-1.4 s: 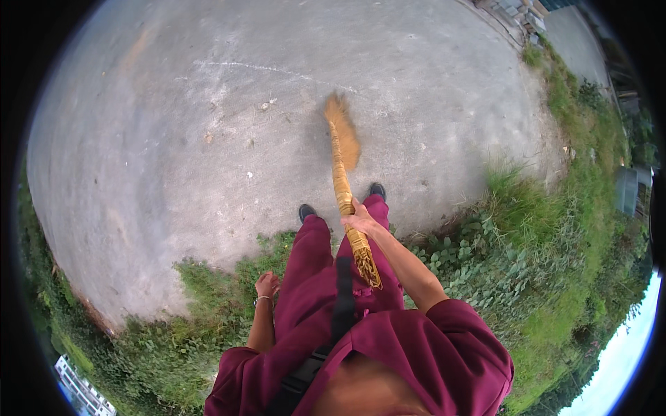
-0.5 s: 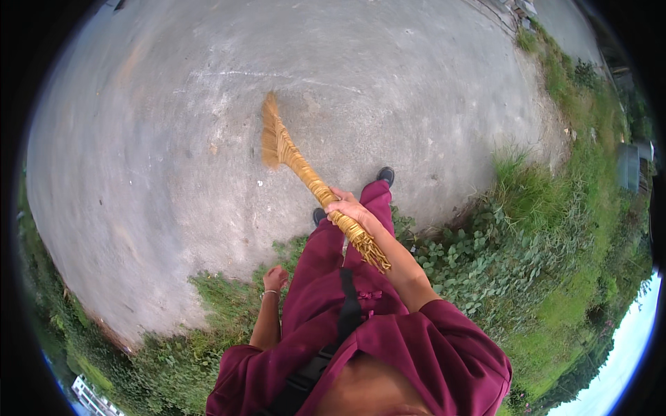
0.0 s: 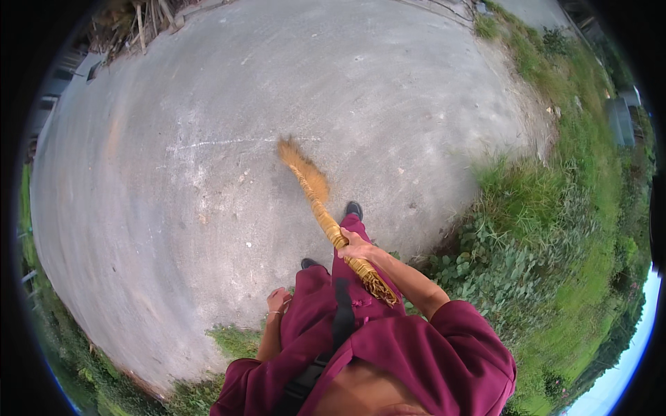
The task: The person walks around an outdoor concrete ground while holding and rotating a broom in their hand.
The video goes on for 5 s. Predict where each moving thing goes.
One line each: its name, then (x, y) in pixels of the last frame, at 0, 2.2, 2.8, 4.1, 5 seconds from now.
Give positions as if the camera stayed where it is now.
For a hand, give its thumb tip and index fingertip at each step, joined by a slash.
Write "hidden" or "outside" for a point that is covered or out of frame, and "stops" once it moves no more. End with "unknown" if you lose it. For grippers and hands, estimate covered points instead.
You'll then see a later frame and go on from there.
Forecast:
straw broom with wrapped handle: (326, 219) (435, 49) (351, 37) outside (247, 0)
left hand: (284, 285)/(284, 284) (353, 132)/(351, 136) (340, 125)/(341, 127) (299, 74)/(301, 77) (278, 57)/(280, 60)
right hand: (341, 249)/(341, 227) (458, 68)/(457, 61) (380, 45)/(371, 44) outside outside/(256, 1)

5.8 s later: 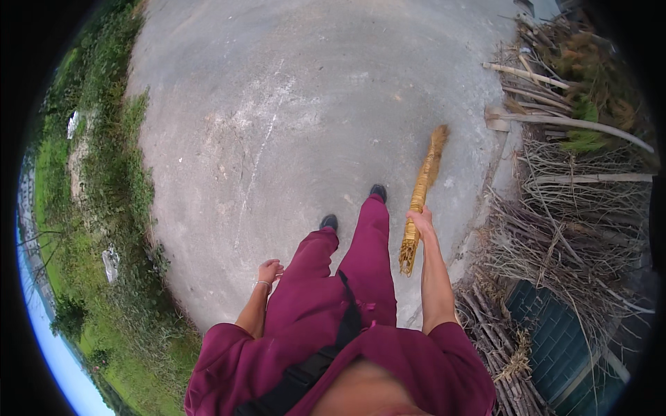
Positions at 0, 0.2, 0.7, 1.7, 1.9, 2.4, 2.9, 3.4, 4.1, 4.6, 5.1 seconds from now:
straw broom with wrapped handle: (419, 196) (386, 175) (335, 241) (358, 222) (386, 153) (386, 126) (342, 118) (254, 215) (273, 184) (338, 75) (354, 75)
left hand: (277, 263)/(279, 261) (298, 269)/(299, 266) (343, 294)/(342, 291) (347, 298)/(347, 294) (346, 279)/(346, 276) (344, 259)/(343, 256) (322, 254)/(322, 250) (295, 281)/(296, 277) (275, 255)/(277, 253) (279, 220)/(281, 218) (271, 200)/(273, 199)
right hand: (406, 215)/(412, 206) (387, 203)/(390, 189) (375, 256)/(358, 236) (400, 228)/(386, 213) (426, 165)/(414, 151) (432, 139)/(418, 123) (387, 136)/(371, 115) (275, 216)/(272, 208) (309, 187)/(300, 172) (368, 93)/(364, 81) (387, 90)/(380, 81)

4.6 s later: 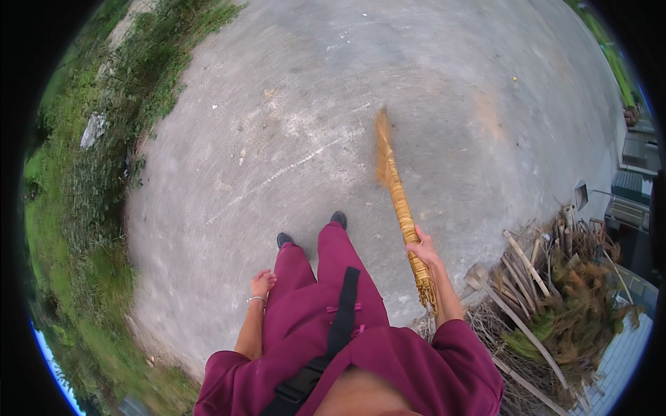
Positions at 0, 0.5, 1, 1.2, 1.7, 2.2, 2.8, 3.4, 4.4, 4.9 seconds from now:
straw broom with wrapped handle: (402, 207) (411, 215) (325, 195) (252, 201) (281, 165) (239, 178) (359, 133) (391, 140) (229, 121) (224, 102)
left hand: (268, 275)/(270, 271) (273, 259)/(274, 256) (262, 250)/(264, 246) (245, 252)/(247, 249) (217, 251)/(220, 248) (218, 236)/(221, 233) (231, 217)/(235, 215) (232, 187)/(235, 186) (189, 189)/(192, 188) (178, 192)/(182, 192)
right hand: (408, 249)/(413, 228) (421, 257)/(423, 236) (352, 239)/(352, 211) (272, 227)/(272, 205) (292, 196)/(300, 182) (253, 205)/(259, 186) (356, 165)/(364, 152) (396, 172)/(399, 162) (231, 145)/(244, 126) (231, 107)/(242, 104)

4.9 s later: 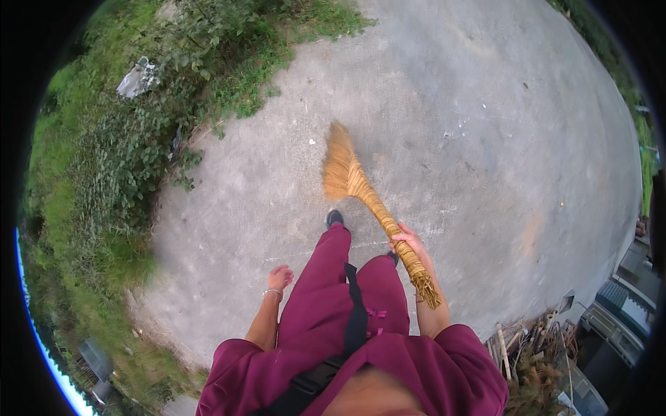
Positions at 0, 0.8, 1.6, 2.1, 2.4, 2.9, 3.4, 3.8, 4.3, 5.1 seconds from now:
straw broom with wrapped handle: (381, 212) (405, 193) (360, 153) (359, 114) (324, 118) (341, 105) (354, 96) (353, 89) (364, 82) (374, 78)
left hand: (286, 268)/(288, 265) (298, 242)/(299, 238) (306, 209)/(307, 207) (262, 195)/(265, 194) (263, 181)/(266, 181) (257, 177)/(260, 177) (263, 155)/(266, 155) (279, 130)/(281, 130) (283, 97)/(284, 98) (289, 106)/(291, 108)
right hand: (397, 237)/(397, 224) (426, 224)/(425, 212) (369, 178)/(364, 159) (367, 131)/(368, 125) (334, 138)/(334, 127) (346, 131)/(351, 119) (366, 118)/(364, 110) (371, 104)/(368, 102) (375, 96)/(369, 95) (388, 92)/(386, 90)

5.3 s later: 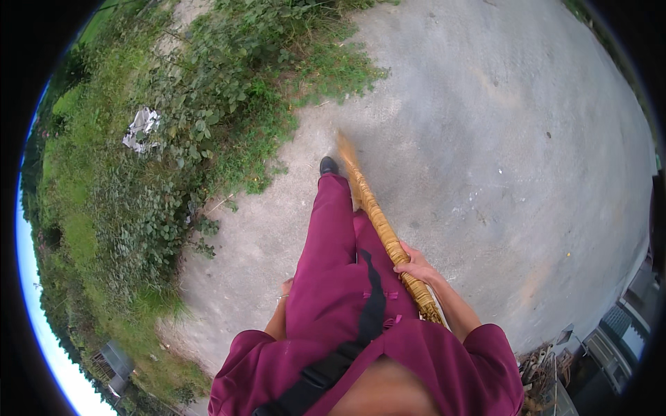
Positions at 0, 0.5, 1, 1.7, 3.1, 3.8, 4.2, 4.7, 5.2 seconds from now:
straw broom with wrapped handle: (382, 227) (345, 231) (418, 240) (364, 198) (382, 165) (414, 177) (431, 176) (452, 144) (485, 145)
left hand: (294, 277)/(294, 274) (268, 255)/(271, 253) (279, 241)/(282, 238) (262, 224)/(265, 222) (300, 159)/(303, 158) (288, 200)/(290, 200) (299, 155)/(301, 155) (322, 133)/(324, 133) (326, 89)/(328, 91)
right hand: (395, 271)/(397, 245) (368, 263)/(372, 245) (406, 276)/(417, 255) (369, 224)/(371, 212) (391, 187)/(385, 182) (426, 210)/(425, 191) (442, 199)/(440, 192) (450, 168)/(457, 159) (475, 152)/(476, 153)

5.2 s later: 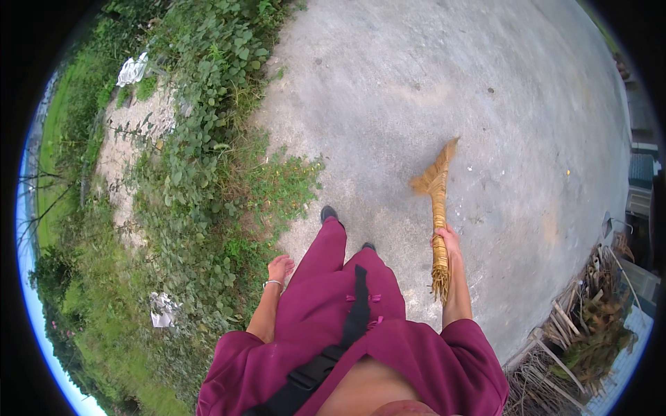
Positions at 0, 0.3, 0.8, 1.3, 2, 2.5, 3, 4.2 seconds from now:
straw broom with wrapped handle: (439, 213) (377, 188) (410, 148) (375, 123) (361, 86) (335, 60) (347, 49) (345, 35)
left hand: (286, 259)/(288, 255) (280, 247)/(282, 245) (282, 220)/(283, 219) (300, 179)/(301, 178) (281, 141)/(284, 141) (254, 125)/(257, 125) (260, 89)/(263, 90) (295, 37)/(297, 39)
right hand: (433, 233)/(435, 224) (383, 221)/(389, 200) (415, 165)/(414, 158) (389, 140)/(387, 132) (375, 106)/(376, 98) (341, 67)/(344, 69) (356, 55)/(356, 58) (346, 37)/(346, 42)

